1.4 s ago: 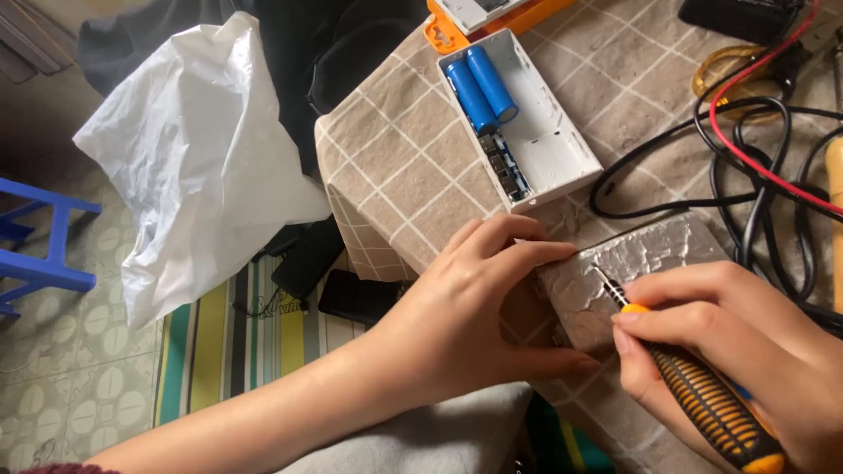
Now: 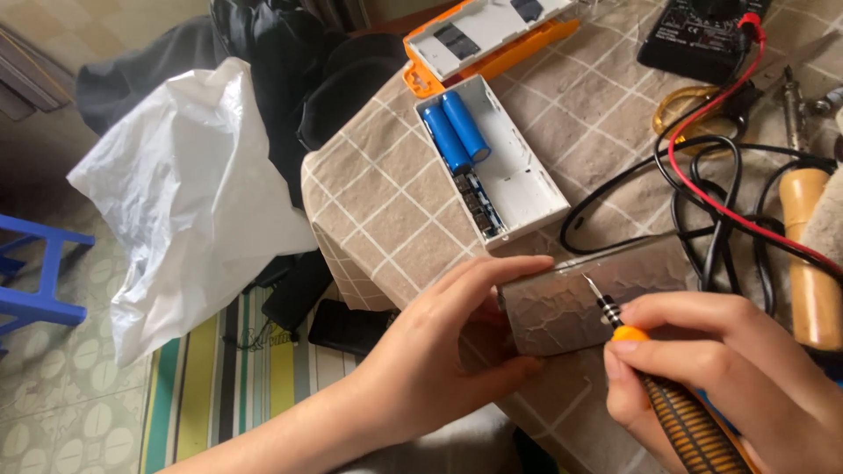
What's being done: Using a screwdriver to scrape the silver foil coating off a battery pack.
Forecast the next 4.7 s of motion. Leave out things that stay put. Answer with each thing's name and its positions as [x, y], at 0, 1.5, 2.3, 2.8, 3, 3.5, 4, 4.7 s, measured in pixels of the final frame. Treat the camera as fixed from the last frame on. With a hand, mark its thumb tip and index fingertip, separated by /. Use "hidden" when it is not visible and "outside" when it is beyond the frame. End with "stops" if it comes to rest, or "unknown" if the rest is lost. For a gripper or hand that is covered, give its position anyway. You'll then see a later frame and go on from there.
silver foil battery pack: [599, 298] [594, 295] [581, 303] [581, 303] [579, 303] [576, 304] [575, 305] [575, 289]
orange and black screwdriver: [663, 392] [650, 385] [711, 380] [775, 306] [775, 327] [787, 328] [790, 331] [823, 295]
left hand: [536, 365]/[544, 265] [551, 383]/[539, 269] [552, 391]/[549, 264] [535, 385]/[548, 248] [533, 382]/[583, 301] [536, 384]/[583, 311] [537, 385]/[584, 309] [530, 306]/[552, 238]
right hand: [609, 362]/[616, 341] [601, 361]/[605, 339] [641, 334]/[672, 315] [703, 283]/[713, 272] [696, 296]/[714, 306] [714, 290]/[738, 301] [717, 290]/[741, 304] [784, 269]/[788, 251]

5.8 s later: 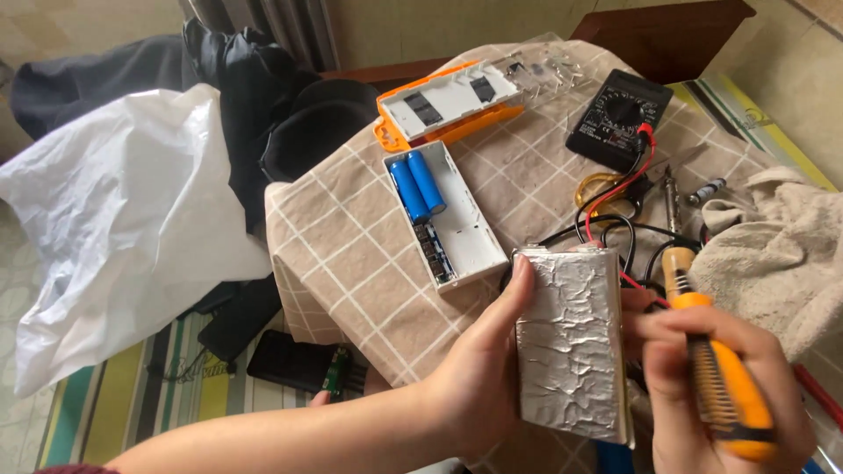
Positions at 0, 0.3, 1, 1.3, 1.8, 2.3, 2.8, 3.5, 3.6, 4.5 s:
silver foil battery pack: [572, 342] [560, 356] [555, 352] [556, 353] [554, 349] stops
orange and black screwdriver: [714, 371] [734, 322] [695, 355] [690, 352] [690, 353] [699, 355] [699, 353] [695, 345] [697, 342] [667, 354]
left hand: [528, 260]/[636, 299] [504, 267]/[611, 306] [505, 261]/[587, 265] [507, 260]/[590, 265] [505, 258]/[590, 260] [508, 260]/[589, 262] [510, 261]/[590, 265] [515, 262]/[596, 264] [515, 264]/[597, 264] [509, 259]/[603, 319]
right hand: [657, 336]/[672, 320] [793, 324]/[704, 303] [630, 336]/[649, 326] [634, 334]/[654, 323] [639, 334]/[664, 334] [639, 325]/[653, 334] [634, 322]/[651, 335] [631, 308]/[650, 323] [634, 312]/[647, 310] [606, 344]/[611, 326]

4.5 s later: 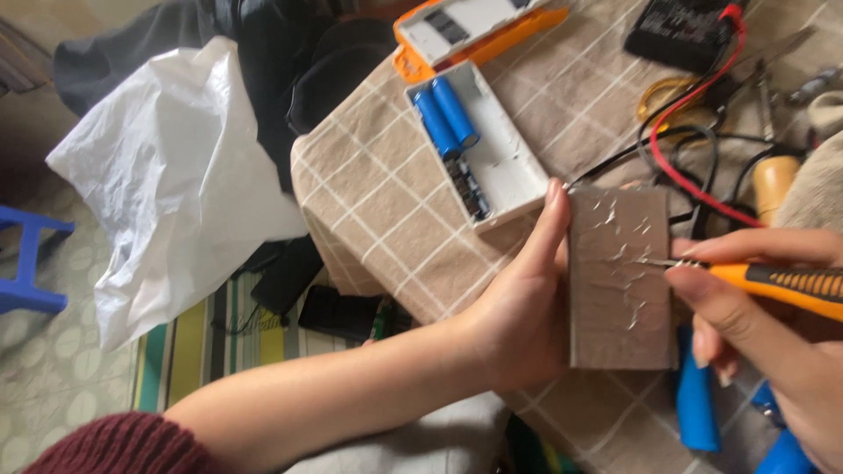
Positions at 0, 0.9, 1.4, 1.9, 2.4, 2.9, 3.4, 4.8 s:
silver foil battery pack: [620, 278] [618, 276] [628, 279] [633, 278] [633, 277] [639, 281] [633, 287] [632, 280]
orange and black screwdriver: [771, 280] [784, 316] [777, 362] [755, 344] [718, 364] [684, 373] [699, 379] [690, 384]
left hand: [559, 183]/[682, 243] [551, 186]/[679, 237] [566, 185]/[692, 238] [567, 179]/[683, 223] [570, 180]/[712, 233] [585, 188]/[694, 202] [574, 192]/[675, 198] [571, 185]/[708, 251]
right hand: [686, 272]/[692, 252] [673, 287]/[693, 261] [682, 286]/[694, 277] [696, 297]/[690, 258] [649, 308]/[646, 293] [626, 333]/[616, 312] [643, 321]/[621, 312] [635, 342]/[609, 320]

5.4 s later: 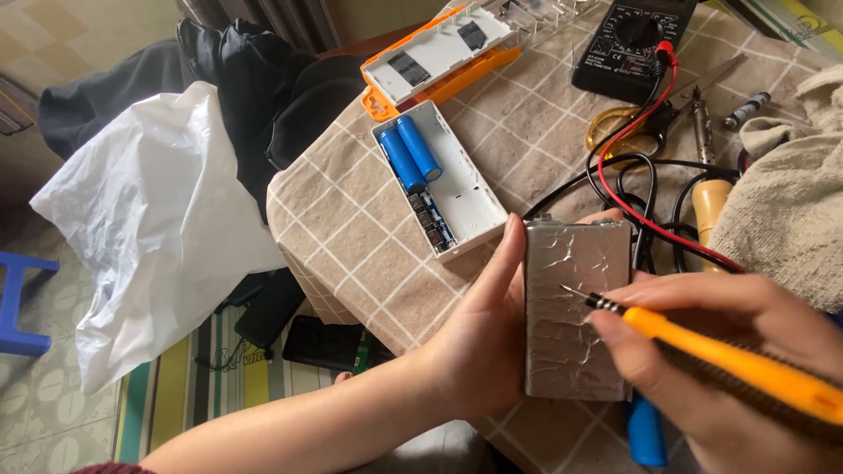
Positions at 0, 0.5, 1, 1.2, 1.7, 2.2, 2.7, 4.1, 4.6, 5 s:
silver foil battery pack: [577, 311] [577, 312] [580, 311] [581, 311] [582, 311] [581, 312] [581, 310] [581, 310] [581, 313] [548, 308]
orange and black screwdriver: [718, 355] [713, 325] [737, 318] [746, 318] [732, 319] [729, 327] [731, 323] [713, 324] [767, 311] outside
left hand: [515, 218]/[621, 227] [512, 217]/[617, 225] [522, 219]/[635, 265] [523, 217]/[622, 223] [523, 221]/[636, 270] [522, 219]/[624, 234] [522, 222]/[635, 274] [524, 216]/[631, 223] [531, 234]/[620, 248] [550, 313]/[545, 208]
right hand: [604, 323]/[634, 293] [616, 284]/[645, 294] [621, 276]/[637, 293] [627, 280]/[640, 290] [613, 280]/[629, 285] [610, 282]/[629, 292] [616, 282]/[633, 293] [599, 294]/[617, 292] [662, 275]/[676, 289] outside/[742, 280]

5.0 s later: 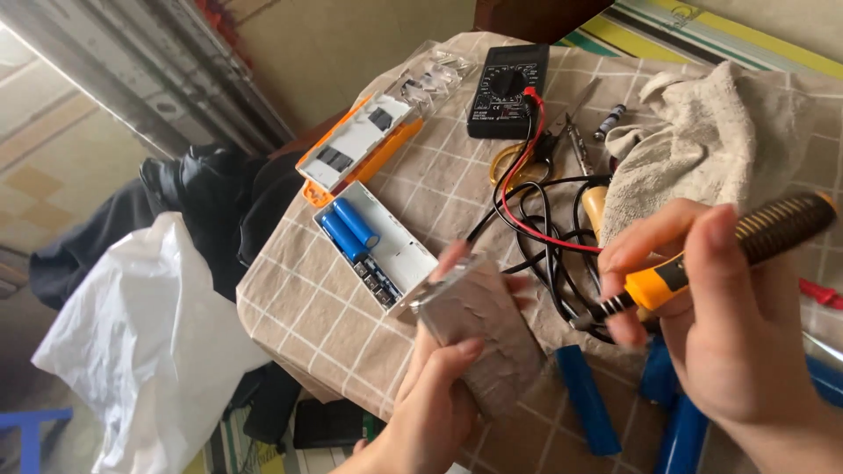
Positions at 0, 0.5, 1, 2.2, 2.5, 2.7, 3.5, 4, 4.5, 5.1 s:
silver foil battery pack: [479, 337] [438, 374] [472, 393] [486, 385] [483, 383] [483, 382] [482, 380] [482, 378] [482, 378] [475, 360]
orange and black screwdriver: [705, 261] [592, 292] [613, 292] [594, 317] [600, 314] [617, 295] [635, 315] [628, 324] [628, 325] [634, 319]
left hand: [473, 344]/[463, 246] [465, 450]/[371, 275] [493, 459]/[429, 329] [501, 456]/[444, 341] [498, 453]/[448, 350] [500, 451]/[449, 349] [499, 450]/[453, 351] [500, 450]/[457, 354] [497, 445]/[457, 353] [489, 416]/[446, 332]
right hand: [707, 218]/[620, 274] [546, 325]/[562, 292] [549, 308]/[613, 300] [532, 321]/[595, 326] [548, 301]/[587, 316] [569, 285]/[609, 286] [591, 270]/[600, 325] [564, 299]/[593, 345] [554, 307]/[587, 353] [580, 292]/[593, 322]

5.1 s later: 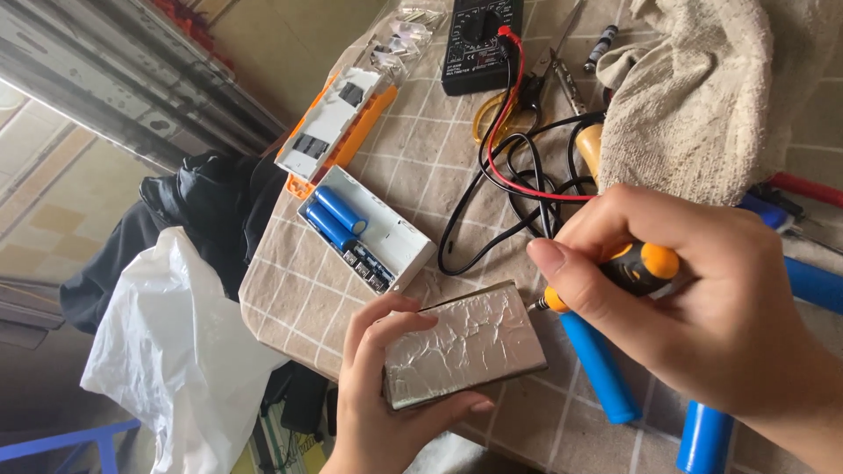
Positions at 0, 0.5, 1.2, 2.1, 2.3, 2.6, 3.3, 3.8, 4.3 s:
orange and black screwdriver: [606, 280] [611, 276] [613, 276] [613, 276] [612, 277] [612, 277] [612, 278] [596, 285] [570, 287]
right hand: [543, 260]/[566, 289] [550, 251]/[573, 285] [555, 252]/[577, 282] [552, 252]/[575, 281] [553, 255]/[575, 285] [552, 252]/[575, 284] [551, 255]/[573, 285] [527, 279]/[566, 289] [508, 297]/[547, 289]

